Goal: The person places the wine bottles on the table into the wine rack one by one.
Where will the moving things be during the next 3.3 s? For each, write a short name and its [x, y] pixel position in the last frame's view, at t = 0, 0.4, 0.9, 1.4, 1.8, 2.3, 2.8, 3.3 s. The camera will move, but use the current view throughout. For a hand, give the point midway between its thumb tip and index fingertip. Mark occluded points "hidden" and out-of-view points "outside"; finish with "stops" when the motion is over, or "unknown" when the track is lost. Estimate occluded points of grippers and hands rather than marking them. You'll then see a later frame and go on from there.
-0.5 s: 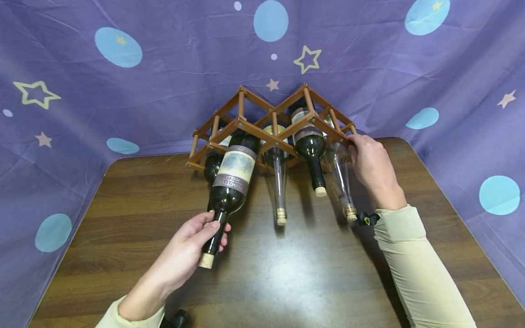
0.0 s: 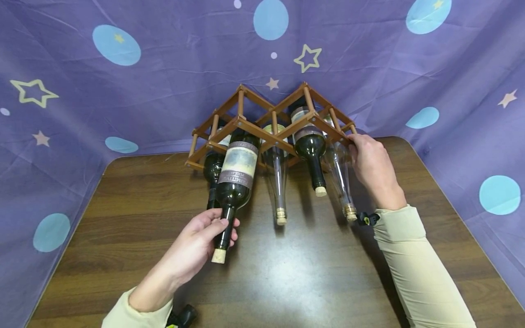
dark green wine bottle with label: [235, 179] [241, 176] [242, 172] [243, 165] [243, 159] [242, 153] [241, 149] [241, 146]
left hand: [225, 219] [233, 217] [238, 213] [240, 206] [241, 197] [240, 187] [237, 182] [237, 177]

